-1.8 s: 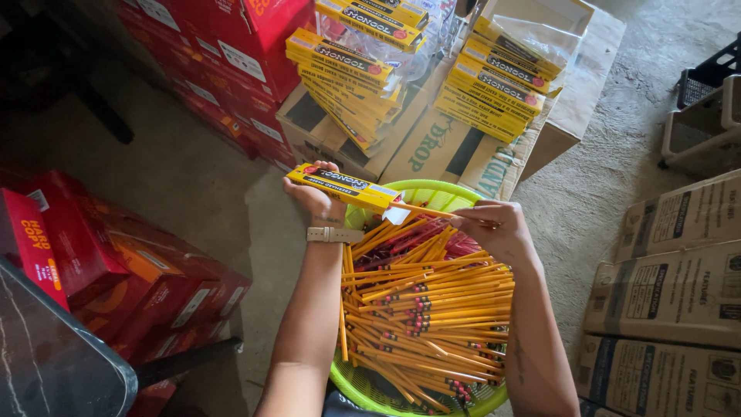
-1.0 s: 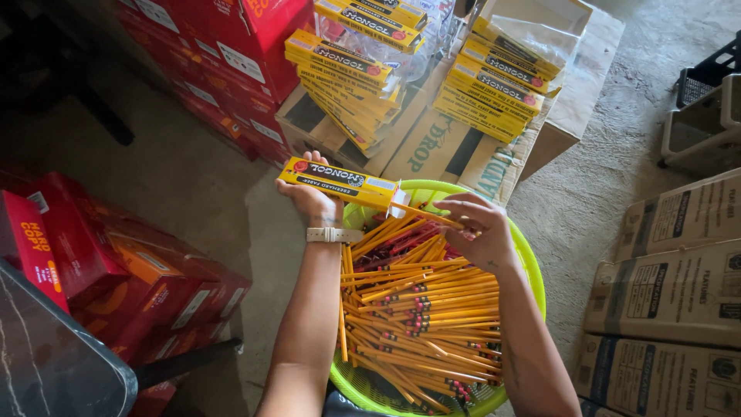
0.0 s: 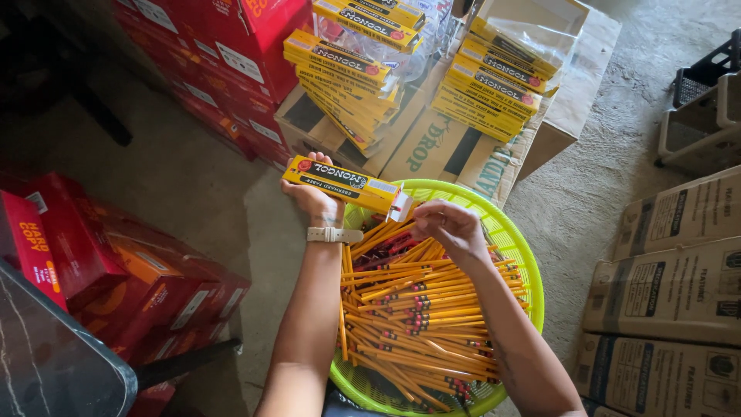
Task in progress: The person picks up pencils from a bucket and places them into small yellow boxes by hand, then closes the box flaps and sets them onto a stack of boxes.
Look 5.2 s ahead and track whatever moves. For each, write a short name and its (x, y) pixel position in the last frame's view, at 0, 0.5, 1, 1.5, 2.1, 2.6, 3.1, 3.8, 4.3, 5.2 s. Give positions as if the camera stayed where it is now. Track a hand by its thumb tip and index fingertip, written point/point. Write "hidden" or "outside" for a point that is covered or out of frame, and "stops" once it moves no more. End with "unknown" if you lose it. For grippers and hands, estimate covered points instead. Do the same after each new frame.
yellow pencil: hidden hidden hidden (464, 215) (422, 173) (428, 206) (415, 214) hidden hidden hidden
left hand: (283, 176)/(309, 156) (282, 174)/(308, 157) (283, 176)/(305, 159) (283, 176)/(305, 159) (283, 177)/(305, 159) (273, 176)/(292, 164) (271, 178)/(294, 162) (282, 173)/(304, 156) (303, 157)/(316, 152) (291, 168)/(311, 158)
right hand: (424, 222)/(416, 214) (417, 230)/(411, 222) (419, 240)/(420, 222) (479, 200)/(482, 194) (448, 212)/(440, 204) (478, 199)/(482, 220) (454, 213)/(445, 211) (422, 234)/(408, 222) (422, 233)/(417, 217) (467, 200)/(464, 192)

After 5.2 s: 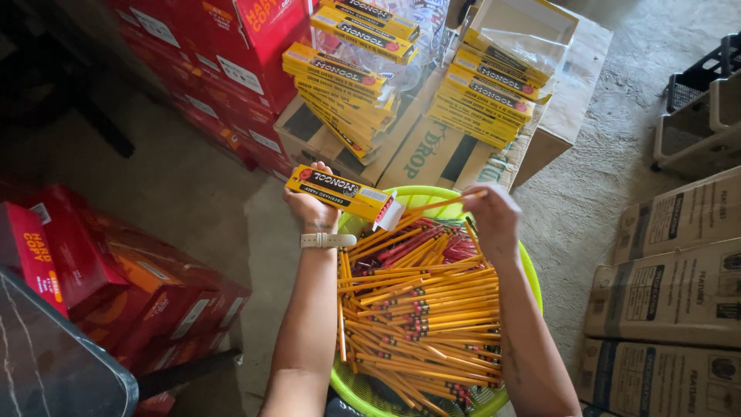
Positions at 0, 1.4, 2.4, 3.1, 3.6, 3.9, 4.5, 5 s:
yellow pencil: (443, 203) (428, 205) (407, 206) hidden hidden hidden hidden hidden
yellow pencil: hidden hidden hidden hidden hidden (391, 238) (462, 196) (444, 193)
left hand: (289, 175)/(309, 165) (279, 184)/(297, 172) (281, 184)/(297, 164) (282, 183)/(303, 169) (284, 180)/(301, 169) (283, 183)/(301, 169) stops
right hand: (463, 204)/(461, 197) (471, 200)/(467, 202) (406, 213)/(411, 187) (415, 225)/(399, 196) (414, 228)/(412, 217) (427, 234)/(423, 230) (508, 182)/(498, 181) (485, 189)/(479, 187)

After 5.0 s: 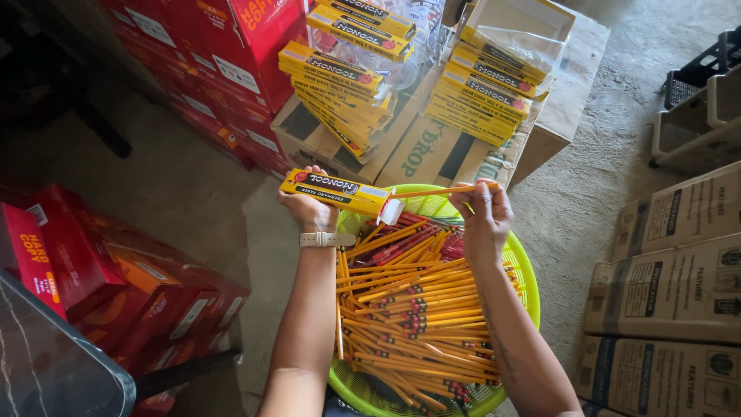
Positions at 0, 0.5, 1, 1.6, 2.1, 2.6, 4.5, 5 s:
yellow Mongol pencil box: (335, 191) (335, 191) (334, 190) (329, 191) (331, 190) (344, 192) (382, 206) (381, 197)
yellow pencil: (443, 191) (462, 200) (444, 189) (434, 197) (429, 201) hidden hidden hidden
right hand: (484, 188)/(478, 185) (512, 190)/(502, 188) (431, 211)/(429, 205) (464, 204)/(463, 198) (452, 206)/(455, 195) (410, 232)/(429, 184) (408, 233)/(421, 203) (405, 231)/(420, 200)

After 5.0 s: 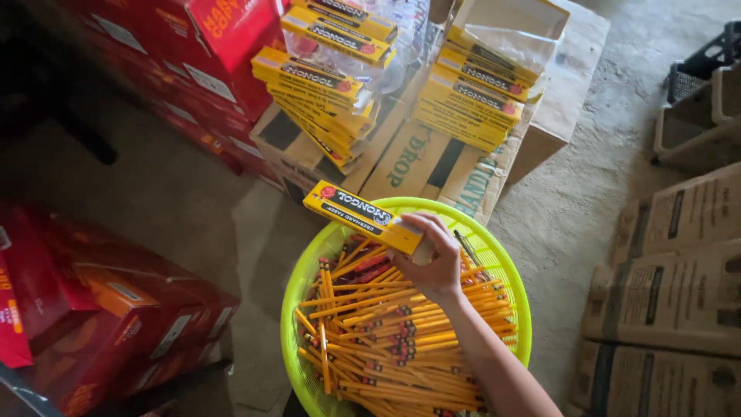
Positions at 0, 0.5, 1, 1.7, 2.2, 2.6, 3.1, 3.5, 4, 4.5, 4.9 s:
yellow Mongol pencil box: (364, 218) (360, 224) (364, 209) (347, 188) (329, 184) (320, 186) (315, 187) (314, 187) (312, 188) (331, 185) (334, 190)
yellow pencil: hidden hidden hidden hidden (370, 264) (408, 232) (410, 202) (412, 200) (400, 205) hidden hidden
right hand: (391, 253)/(404, 220) (389, 257)/(401, 224) (382, 252)/(406, 222) (388, 268)/(380, 250) (403, 254)/(406, 245) (445, 211)/(441, 202) (476, 199)/(474, 189) (478, 200)/(476, 189) (447, 212)/(448, 201) (386, 243)/(379, 229) (393, 240)/(385, 231)

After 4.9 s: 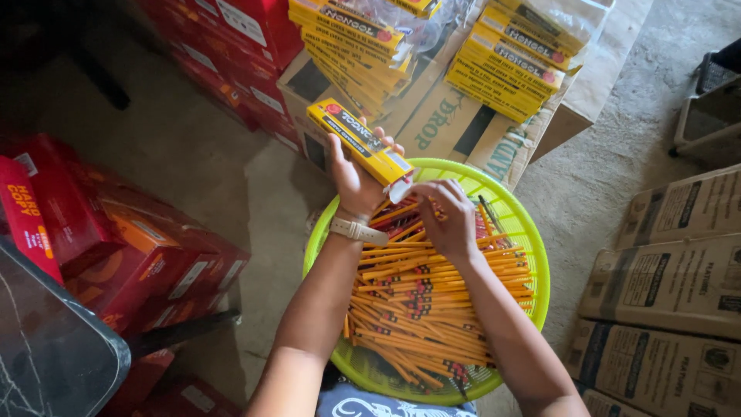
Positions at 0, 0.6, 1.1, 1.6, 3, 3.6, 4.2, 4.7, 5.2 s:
yellow Mongol pencil box: (359, 142) (362, 140) (368, 141) (364, 138) (347, 145) (323, 147) (325, 140) (363, 147) (378, 151)
left hand: (328, 134)/(365, 119) (330, 133)/(367, 120) (336, 131)/(375, 116) (331, 129)/(372, 111) (314, 135)/(350, 123) (291, 143)/(326, 131) (300, 130)/(328, 119) (348, 131)/(370, 123) (364, 137)/(389, 131)
right hand: (421, 198)/(415, 188) (424, 199)/(415, 181) (428, 200)/(420, 181) (421, 200)/(416, 180) (417, 211)/(419, 204) (449, 197)/(450, 199) (418, 218)/(424, 196) (447, 232)/(413, 203) (428, 205)/(423, 196)

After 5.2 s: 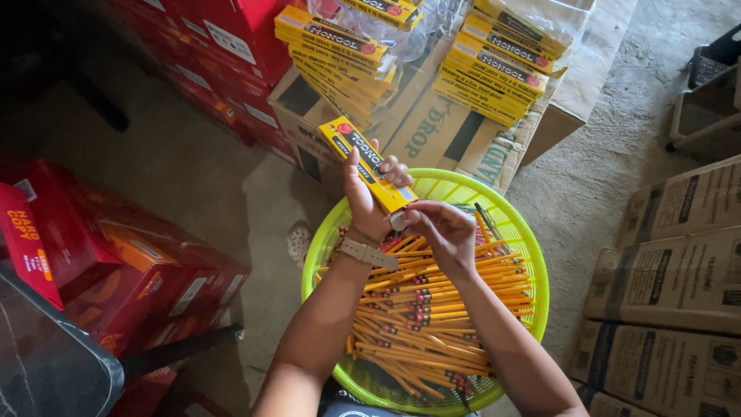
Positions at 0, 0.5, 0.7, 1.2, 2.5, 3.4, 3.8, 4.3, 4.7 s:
yellow Mongol pencil box: (367, 164) (369, 164) (352, 161) (336, 164) (320, 165) (361, 167) (371, 171) (349, 164) (344, 165)
yellow pencil: hidden hidden hidden (400, 250) (408, 204) (402, 216) hidden hidden hidden
left hand: (352, 151)/(376, 144) (355, 152)/(377, 144) (336, 147)/(360, 139) (318, 148)/(341, 143) (303, 150)/(324, 147) (373, 170)/(366, 145) (385, 178)/(384, 150) (341, 154)/(358, 145) (326, 151)/(350, 147)
right hand: (416, 215)/(411, 206) (410, 212)/(422, 210) (432, 204)/(438, 202) (424, 238)/(421, 230) (439, 214)/(441, 210) (408, 241)/(403, 207) (406, 229)/(422, 206) (433, 203)/(432, 190) (409, 227)/(401, 209)

